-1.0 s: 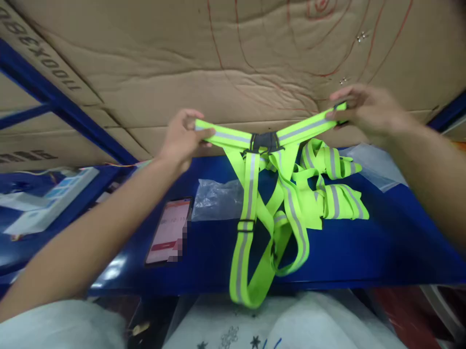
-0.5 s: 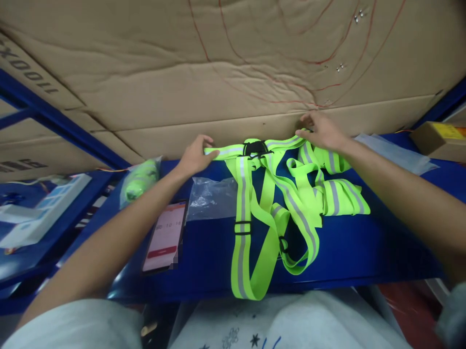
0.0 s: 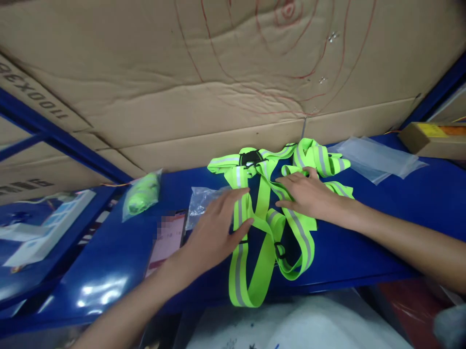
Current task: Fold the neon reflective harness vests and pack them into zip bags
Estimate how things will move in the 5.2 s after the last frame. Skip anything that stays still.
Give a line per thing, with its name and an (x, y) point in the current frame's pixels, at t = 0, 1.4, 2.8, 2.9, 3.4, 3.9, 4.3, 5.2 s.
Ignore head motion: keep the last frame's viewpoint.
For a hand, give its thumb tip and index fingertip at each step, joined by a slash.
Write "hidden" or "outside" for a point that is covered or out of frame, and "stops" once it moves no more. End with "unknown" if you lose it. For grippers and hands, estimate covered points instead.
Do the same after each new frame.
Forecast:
neon reflective harness vest: (264, 208) (262, 221) (266, 223) (265, 222) (267, 219) (266, 219) stops
left hand: (249, 219)/(249, 192) (258, 210)/(272, 201) (255, 210)/(270, 200) (255, 210)/(271, 200) (260, 207)/(273, 198) (257, 218)/(261, 213) (225, 207)/(223, 211) (197, 163)/(197, 166)
right hand: (277, 201)/(279, 186) (281, 235)/(276, 227) (294, 245)/(283, 227) (292, 246)/(279, 219) (301, 229)/(294, 216) (301, 213)/(292, 199) (297, 218)/(289, 207) (296, 147)/(298, 149)

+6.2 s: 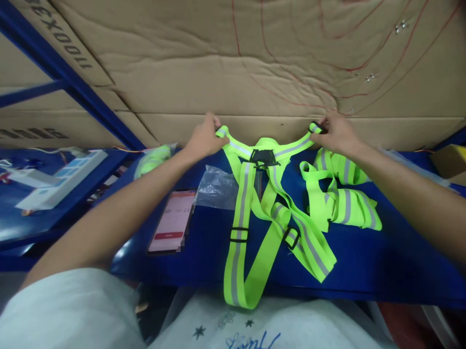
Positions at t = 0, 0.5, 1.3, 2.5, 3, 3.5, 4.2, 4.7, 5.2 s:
neon reflective harness vest: (267, 206) (265, 211) (266, 213) (294, 169) (287, 189) (282, 202) (273, 215) (269, 210) (269, 212)
left hand: (228, 141)/(224, 128) (259, 163)/(257, 145) (254, 168)/(248, 155) (296, 117)/(296, 95) unknown
right hand: (312, 138)/(316, 129) (269, 161)/(267, 148) (268, 167)/(273, 151) (329, 113)/(321, 111) unknown

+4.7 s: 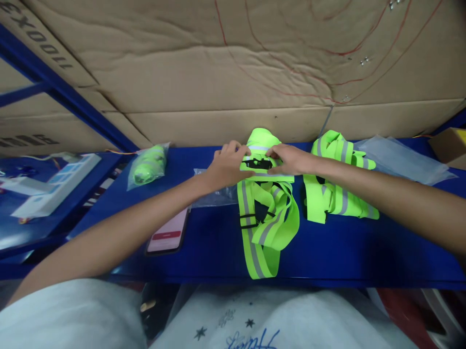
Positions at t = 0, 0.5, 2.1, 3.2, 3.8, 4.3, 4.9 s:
neon reflective harness vest: (267, 206) (267, 207) (300, 215) (274, 210) (274, 205) (273, 197) (276, 202)
left hand: (253, 173)/(250, 158) (252, 178)/(248, 162) (272, 190)/(305, 147) (263, 191)/(273, 180) (261, 189)/(264, 173) (262, 186)/(269, 178) (255, 193)/(270, 185)

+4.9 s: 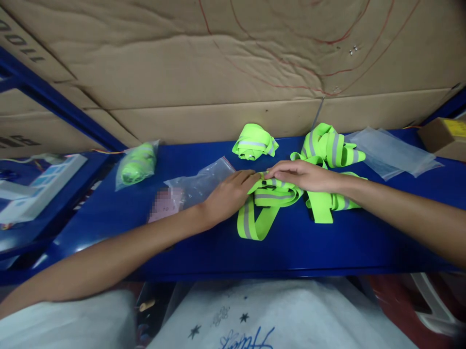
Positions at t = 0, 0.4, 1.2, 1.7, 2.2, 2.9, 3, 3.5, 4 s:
neon reflective harness vest: (268, 196) (268, 195) (264, 200) (266, 197) (268, 202) (269, 201) (269, 198) (266, 198) (272, 180)
left hand: (247, 188)/(262, 179) (253, 205)/(264, 182) (252, 202)/(257, 192) (256, 212)/(261, 211) (249, 223)/(266, 215) (261, 205)/(275, 192) (266, 203)/(278, 187) (274, 215)/(283, 162) (274, 185)/(273, 157)
right hand: (273, 179)/(266, 181) (270, 192)/(261, 175) (280, 199)/(265, 187) (275, 219)/(262, 201) (276, 221)/(265, 205) (267, 214)/(266, 194) (265, 214)/(266, 190) (271, 203)/(256, 188) (265, 190)/(259, 168)

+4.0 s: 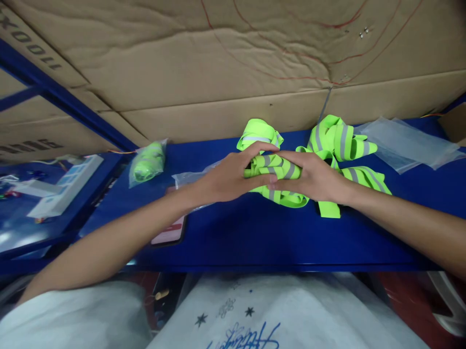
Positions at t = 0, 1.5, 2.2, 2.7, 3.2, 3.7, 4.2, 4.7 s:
neon reflective harness vest: (277, 174) (327, 155) (321, 160) (308, 175) (298, 186) (306, 185) (304, 199) (296, 209)
clear zip bag with red seal: (200, 181) (265, 226) (260, 211) (238, 218) (236, 240) (235, 239) (224, 211) (231, 218)
left hand: (278, 179)/(277, 151) (304, 259)/(310, 207) (285, 238)/(290, 198) (261, 216)/(276, 214) (262, 213)/(264, 214) (273, 254)/(268, 220) (270, 221)/(264, 200) (281, 238)/(274, 182)
right hand: (269, 184)/(263, 163) (321, 148)/(317, 141) (309, 149)/(310, 144) (303, 179)/(301, 162) (296, 184)/(293, 177) (303, 187)/(298, 174) (293, 202)/(289, 183) (285, 213)/(284, 200)

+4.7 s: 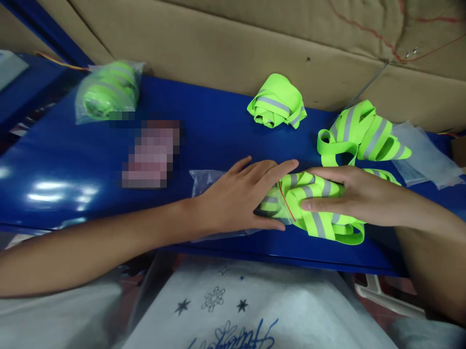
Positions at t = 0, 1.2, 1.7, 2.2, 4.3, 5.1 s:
neon reflective harness vest: (312, 204) (301, 188) hidden hidden (247, 191) (263, 188)
clear zip bag with red seal: (239, 204) (226, 188) (230, 190) (220, 189) (217, 181) (226, 177)
left hand: (284, 231)/(297, 167) (275, 217)/(298, 151) (274, 226)/(305, 164) (273, 211)/(306, 160) (272, 221)/(316, 187) (271, 206)/(299, 156)
right hand: (301, 207)/(295, 189) (269, 180)/(278, 183) unknown

